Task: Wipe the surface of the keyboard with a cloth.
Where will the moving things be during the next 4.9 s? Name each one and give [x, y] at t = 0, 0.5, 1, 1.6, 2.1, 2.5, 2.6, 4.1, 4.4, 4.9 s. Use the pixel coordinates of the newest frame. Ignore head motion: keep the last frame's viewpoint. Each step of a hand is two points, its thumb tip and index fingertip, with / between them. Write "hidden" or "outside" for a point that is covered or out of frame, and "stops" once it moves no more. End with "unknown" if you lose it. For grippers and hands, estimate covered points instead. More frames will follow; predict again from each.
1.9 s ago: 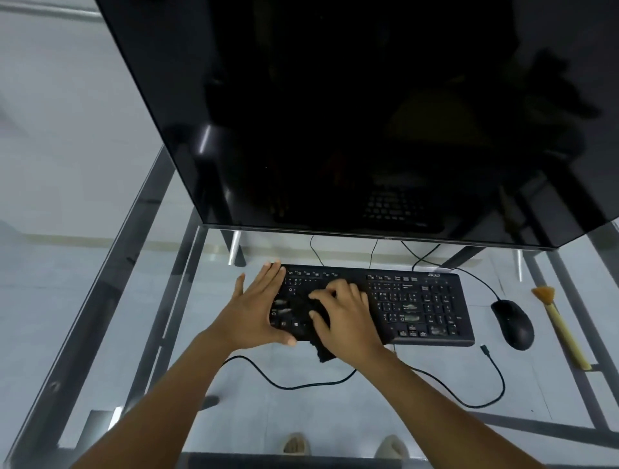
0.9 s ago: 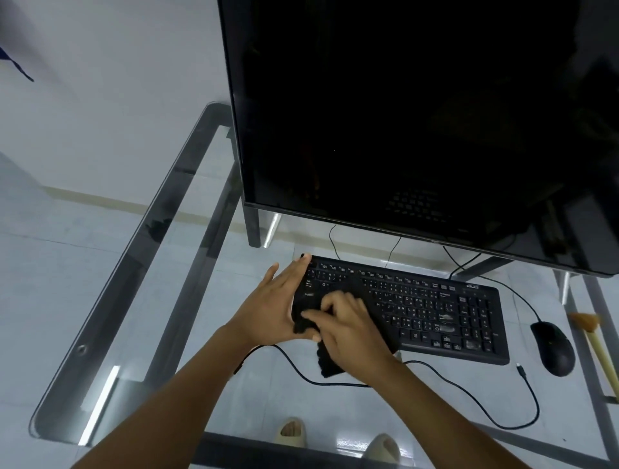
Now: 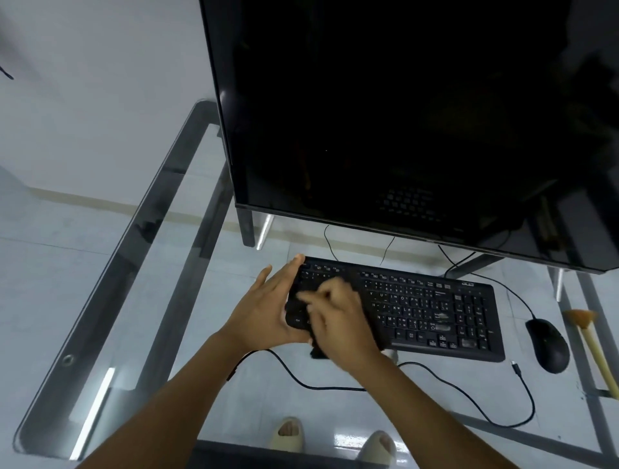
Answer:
black cleaning cloth: [334, 314] [326, 295] [319, 291] [326, 292] [320, 292] [321, 292] [335, 302] [362, 349] [373, 342] [368, 317]
left hand: [320, 336]/[302, 253] [324, 338]/[298, 249] [323, 337]/[299, 248] [324, 339]/[298, 247] [323, 338]/[299, 248] [321, 337]/[299, 248] [321, 339]/[300, 249] [302, 293]/[306, 260] [316, 290]/[313, 258] [325, 293]/[316, 261]
right hand: [313, 311]/[299, 295] [336, 266]/[332, 255] [324, 269]/[317, 260] [316, 269]/[308, 260] [325, 270]/[317, 258] [314, 279]/[304, 269] [301, 306]/[288, 298] [344, 334]/[342, 312] [352, 323]/[355, 301] [375, 290]/[375, 285]

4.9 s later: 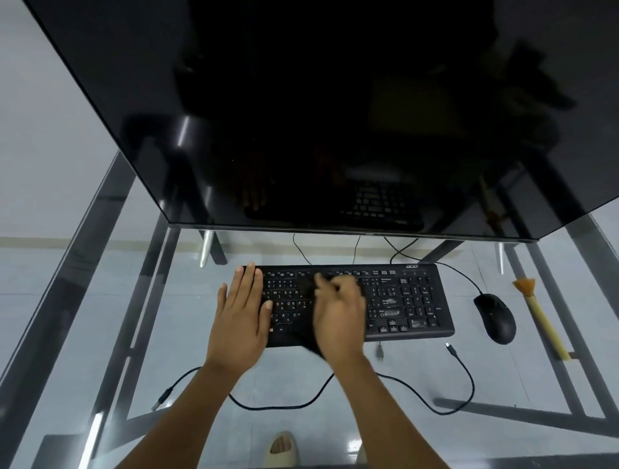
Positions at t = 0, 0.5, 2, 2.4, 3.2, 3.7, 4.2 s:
black cleaning cloth: [314, 317] [325, 310] [343, 310] [339, 357] [381, 361] [414, 356] [409, 356]
left hand: [265, 300]/[257, 269] [265, 300]/[255, 270] [266, 302]/[253, 273] [299, 288]/[290, 261] [338, 294]/[332, 269] stops
right hand: [318, 290]/[319, 285] [308, 289]/[307, 272] [330, 269]/[331, 285] [326, 310]/[339, 332] [387, 323]/[386, 330] [437, 333]/[443, 314] [404, 312]/[398, 305]

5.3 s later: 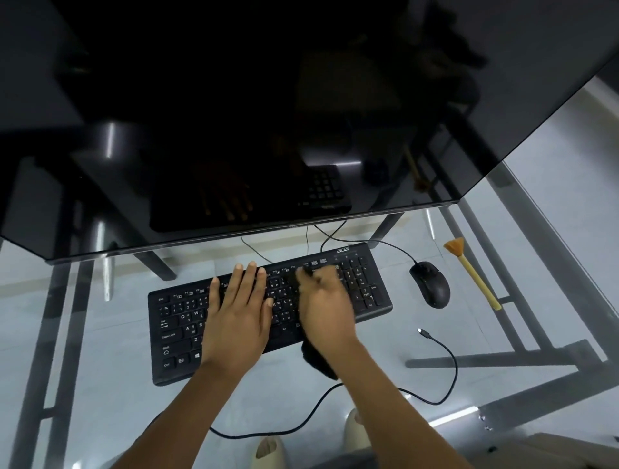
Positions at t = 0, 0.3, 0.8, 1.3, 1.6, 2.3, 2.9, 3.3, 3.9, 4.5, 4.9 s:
black cleaning cloth: [317, 334] [299, 335] [339, 304] [349, 305] [368, 313] [368, 324] [313, 334] [365, 329] [357, 302] [297, 334] [283, 349]
left hand: [267, 300]/[259, 273] [265, 300]/[257, 274] [263, 301]/[254, 275] [263, 302]/[254, 275] [263, 301]/[254, 275] [265, 302]/[255, 274] [265, 301]/[257, 274] [261, 302]/[253, 274] [264, 302]/[255, 274] [265, 301]/[257, 275] [174, 331]/[145, 302]
right hand: [302, 278]/[305, 285] [278, 279]/[281, 285] [359, 263]/[348, 253] [362, 262]/[365, 250] [380, 275]/[382, 262] [374, 280]/[379, 276] [289, 286]/[299, 289] [365, 286]/[368, 283] [355, 256]/[352, 244] [279, 288]/[271, 273] [256, 300]/[250, 285]

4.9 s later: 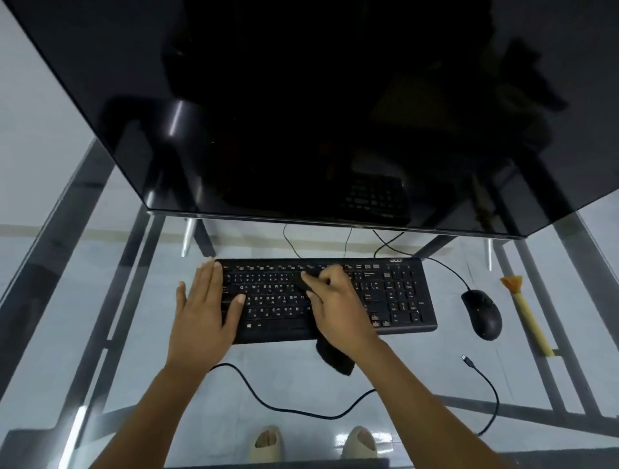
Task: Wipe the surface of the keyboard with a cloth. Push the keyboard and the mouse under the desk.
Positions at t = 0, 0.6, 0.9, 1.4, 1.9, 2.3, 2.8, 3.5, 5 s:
black cleaning cloth: [331, 338] [281, 335] [261, 326] [249, 354] [256, 381] [270, 357] [292, 334] [412, 330] [566, 318]
left hand: [240, 295]/[217, 265] [228, 293]/[216, 264] [226, 293]/[215, 265] [181, 269]/[215, 261] [217, 287]/[217, 263] [224, 291]/[220, 265] [223, 290]/[220, 265] [435, 261]/[424, 250] [576, 315]/[555, 282]
right hand: [314, 286]/[310, 272] [265, 279]/[256, 265] [249, 266]/[246, 259] [220, 288]/[235, 300] [228, 311]/[246, 329] [249, 293]/[261, 305] [305, 318]/[321, 305] [420, 305]/[426, 294] [579, 311]/[578, 294]

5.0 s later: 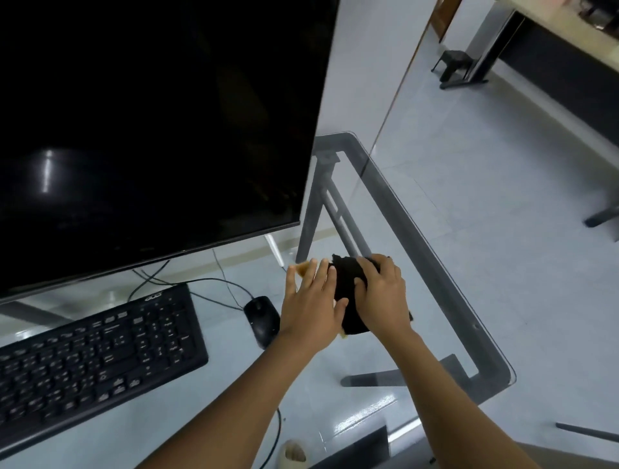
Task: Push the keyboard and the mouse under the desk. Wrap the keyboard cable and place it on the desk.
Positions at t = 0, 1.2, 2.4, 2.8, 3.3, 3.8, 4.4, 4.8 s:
black keyboard: [82, 366] [50, 382] [29, 330] [26, 330] [23, 332] outside outside outside
black wired mouse: [263, 320] [263, 320] [263, 320] [239, 301] [213, 269] [213, 276] stops
black USB cable: [278, 430] [278, 430] [278, 430] [278, 430] [278, 430] [278, 430] [210, 429] [88, 349]
left hand: [345, 293]/[331, 261] outside outside outside outside outside outside outside
right hand: [364, 280]/[362, 263] [164, 344]/[190, 338] [157, 296]/[178, 285] [223, 315]/[240, 287] [200, 280]/[219, 255] [133, 321]/[144, 288] outside outside

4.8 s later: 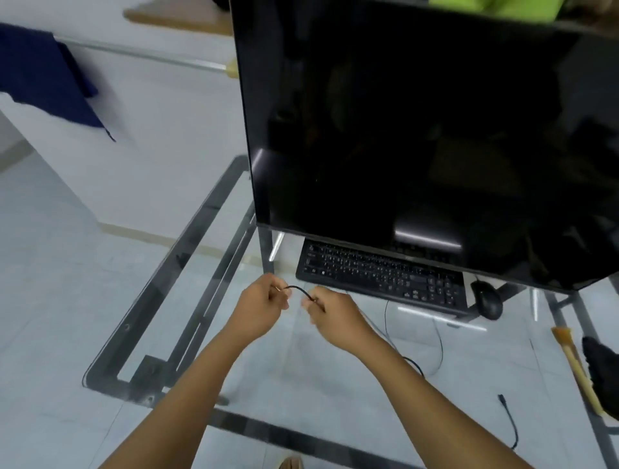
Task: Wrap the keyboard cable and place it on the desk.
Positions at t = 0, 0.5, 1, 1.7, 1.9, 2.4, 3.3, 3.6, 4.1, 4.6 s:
black USB cable: [309, 295] [472, 172] [525, 132] [522, 63] [536, 159] [567, 85] [558, 212] [535, 290] [496, 339] [486, 339]
left hand: [289, 289]/[287, 294] [545, 46]/[600, 56] outside/[568, 153] outside/[585, 97] outside/[599, 202] outside outside [567, 242]/[585, 271] [516, 324]/[508, 330] [511, 319]/[492, 310]
right hand: [306, 299]/[311, 312] [494, 151]/[491, 178] [597, 106]/[598, 125] [573, 131]/[574, 160] outside outside outside [617, 253]/[599, 280] [539, 324]/[535, 343] [517, 327]/[523, 330]

